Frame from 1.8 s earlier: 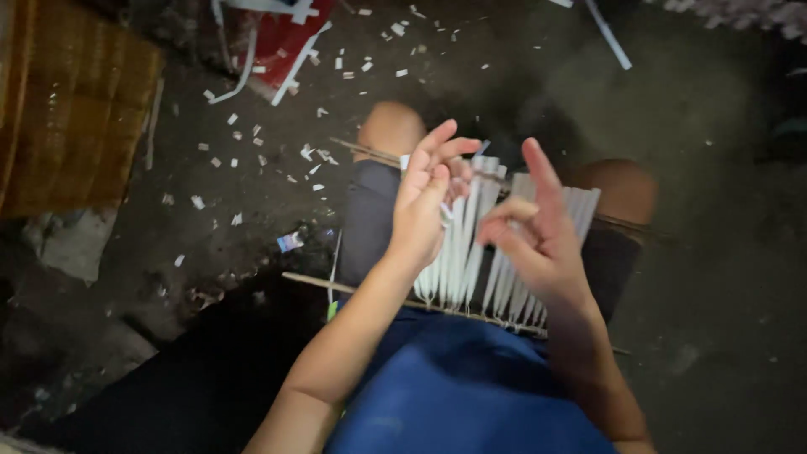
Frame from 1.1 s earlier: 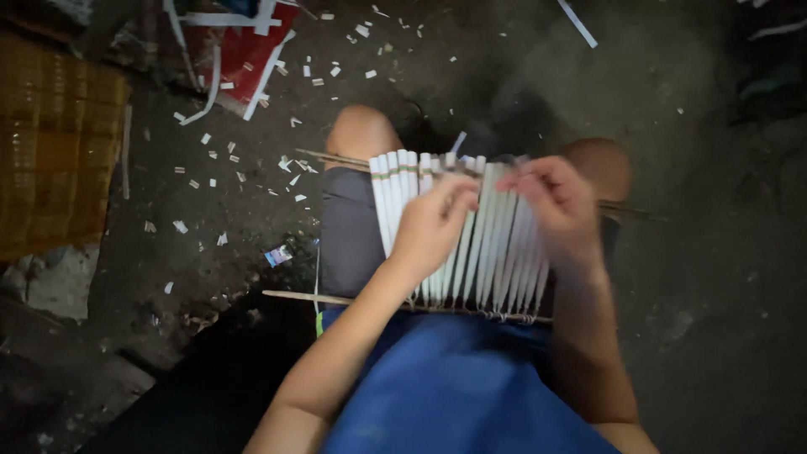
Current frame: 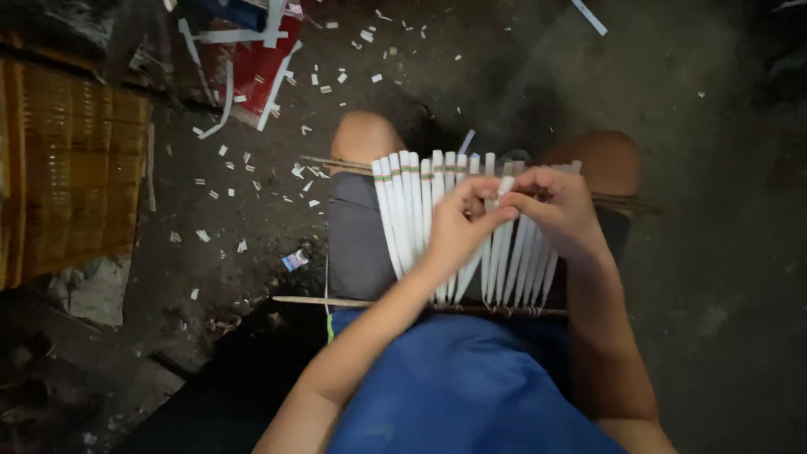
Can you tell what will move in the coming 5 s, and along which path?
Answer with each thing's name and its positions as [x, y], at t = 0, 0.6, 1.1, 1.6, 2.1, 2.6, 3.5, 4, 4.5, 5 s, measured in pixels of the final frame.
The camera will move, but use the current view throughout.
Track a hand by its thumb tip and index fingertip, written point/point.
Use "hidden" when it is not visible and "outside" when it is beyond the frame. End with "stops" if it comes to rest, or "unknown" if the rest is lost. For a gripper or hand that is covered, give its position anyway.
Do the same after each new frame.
striped paper label: [502, 194] [487, 213] hidden hidden hidden hidden hidden hidden hidden hidden
striped paper label: hidden hidden hidden hidden hidden hidden [498, 166] [540, 185] [521, 191] [482, 199]
left hand: [515, 215]/[500, 189] [490, 207]/[510, 200] [375, 191]/[385, 173] [346, 205]/[367, 195] [343, 195]/[351, 181] [389, 169]/[386, 149] [458, 204]/[477, 178] [488, 230]/[492, 174] [510, 218]/[517, 190] [495, 218]/[490, 196]
right hand: [496, 201]/[508, 193] [473, 227]/[489, 182] outside outside outside [547, 156]/[554, 130] [508, 180]/[510, 187] [550, 194]/[555, 188] [525, 193]/[536, 179] [498, 201]/[513, 201]

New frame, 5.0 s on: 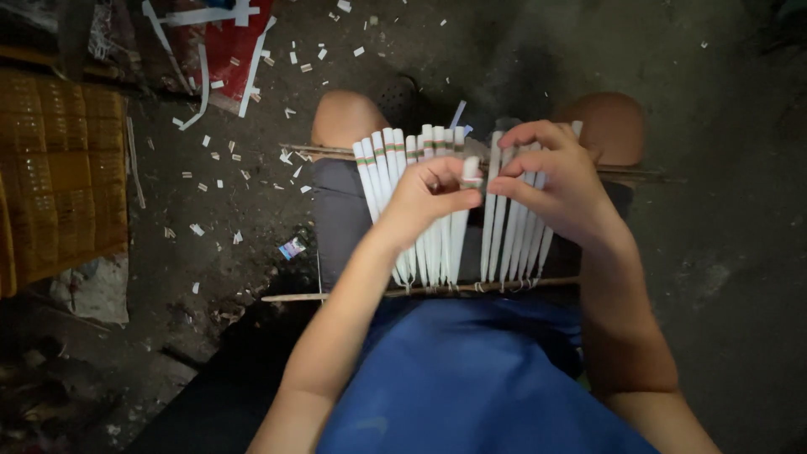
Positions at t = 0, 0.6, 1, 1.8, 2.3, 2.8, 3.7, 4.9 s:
striped paper label: hidden hidden [425, 209] [556, 154] [509, 169] [480, 192] hidden hidden
left hand: [487, 201]/[481, 177] [475, 200]/[489, 175] [410, 158]/[420, 120] [500, 202]/[496, 152] [502, 193]/[506, 171] [492, 211]/[489, 185] [351, 179]/[352, 150] [349, 171]/[351, 152]
right hand: [489, 184]/[504, 182] [440, 219]/[477, 97] [433, 213]/[448, 134] [563, 157]/[561, 145] [506, 171]/[508, 162] [494, 187]/[500, 174] outside unknown

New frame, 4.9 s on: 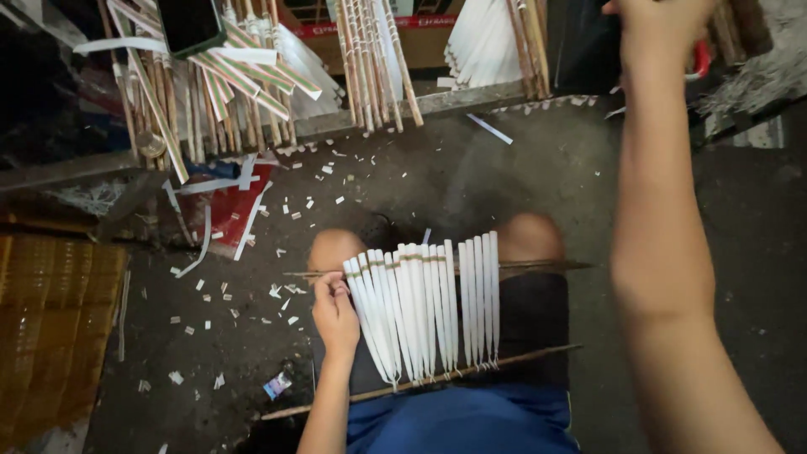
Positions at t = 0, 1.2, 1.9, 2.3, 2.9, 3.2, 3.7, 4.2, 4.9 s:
striped paper label: hidden [406, 290] [464, 255] [479, 271] [468, 269] [461, 277] [442, 286] hidden hidden
striped paper label: hidden hidden hidden hidden hidden hidden hidden [399, 297] [418, 270]
left hand: [339, 291]/[339, 276] [383, 259]/[396, 230] [424, 272]/[440, 269] [452, 301]/[451, 267] [455, 298]/[456, 271] [462, 296]/[458, 277] [454, 296]/[449, 281] [392, 260]/[394, 248] [386, 264]/[411, 252]

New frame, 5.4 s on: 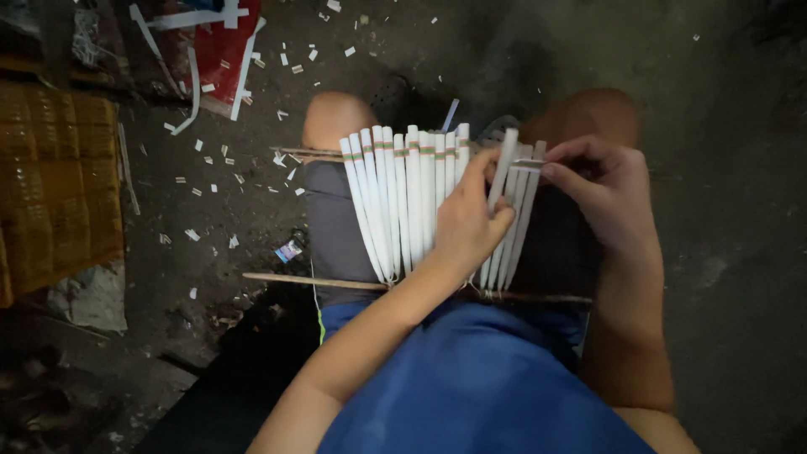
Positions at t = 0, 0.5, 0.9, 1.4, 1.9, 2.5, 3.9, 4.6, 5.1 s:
striped paper label: [528, 165] [517, 175] [480, 186] hidden hidden hidden hidden hidden hidden
striped paper label: hidden hidden hidden hidden hidden hidden hidden [361, 211] [399, 176]
left hand: [500, 202]/[495, 150] [514, 199]/[512, 172] [491, 211]/[490, 180] [484, 198]/[494, 180] [361, 190]/[358, 176] [367, 184]/[366, 171] [367, 182]/[365, 173] [322, 169]/[339, 123] [349, 167]/[387, 147]
right hand: [537, 167]/[544, 155] [513, 176]/[519, 169] [487, 186]/[496, 175] [483, 206]/[503, 98] outside outside outside [381, 208]/[385, 224] [422, 183]/[414, 163]

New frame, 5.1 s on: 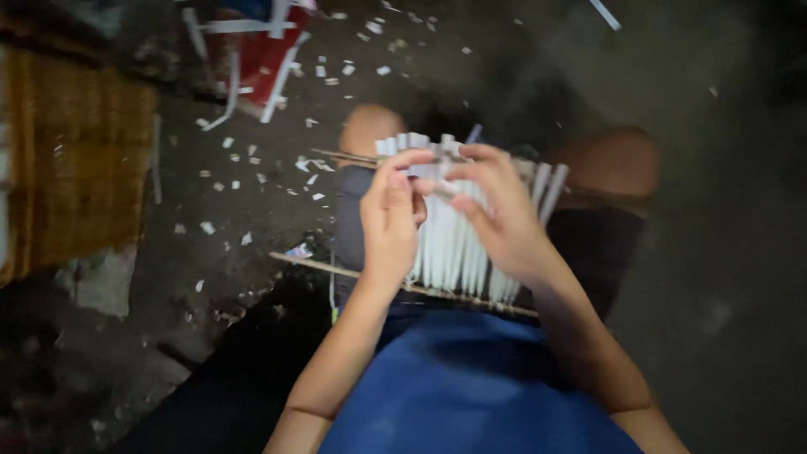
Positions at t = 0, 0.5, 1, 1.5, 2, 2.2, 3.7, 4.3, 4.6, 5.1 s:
row of white candles tied to a wooden stick: [460, 230] [458, 221] [457, 218] [456, 213] [460, 213] [452, 212] [458, 217] [454, 212] stops
striped paper label: [441, 189] [582, 189] [542, 187] [520, 197] [514, 209] hidden hidden hidden hidden hidden
striped paper label: hidden hidden hidden hidden hidden hidden [584, 194] [552, 195] [527, 200] hidden
left hand: [401, 175]/[435, 162] [506, 229]/[512, 178] [519, 222]/[527, 187] [534, 217]/[522, 186] [522, 213]/[529, 200] [501, 227]/[511, 209] [526, 230]/[535, 171] [551, 214]/[543, 187] [535, 220]/[535, 199] [531, 214]/[549, 201]
right hand: [460, 199]/[455, 179] [595, 194]/[598, 185] [551, 187]/[563, 182] [524, 198]/[538, 187] [518, 212]/[536, 200] [483, 244]/[548, 111] [595, 193]/[602, 186] [553, 190]/[558, 186] [540, 197]/[549, 191] [509, 217]/[545, 138]

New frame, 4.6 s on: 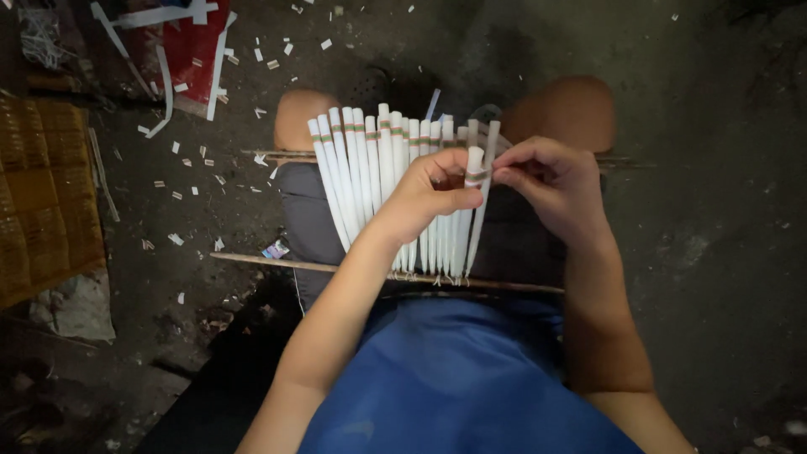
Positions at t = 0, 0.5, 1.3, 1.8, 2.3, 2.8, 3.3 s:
red-handled scissors: hidden hidden hidden hidden hidden [506, 240] [478, 234]
striped paper label: [474, 177] hidden hidden hidden [435, 164] [440, 172] hidden
left hand: [485, 197]/[484, 173] [480, 191]/[498, 174] [461, 189]/[470, 207] [445, 164]/[448, 206] [431, 173]/[452, 182] [435, 182]/[447, 196] [422, 209]/[439, 220]
right hand: [487, 172]/[495, 163] [455, 200]/[480, 107] [476, 184]/[484, 152] unknown

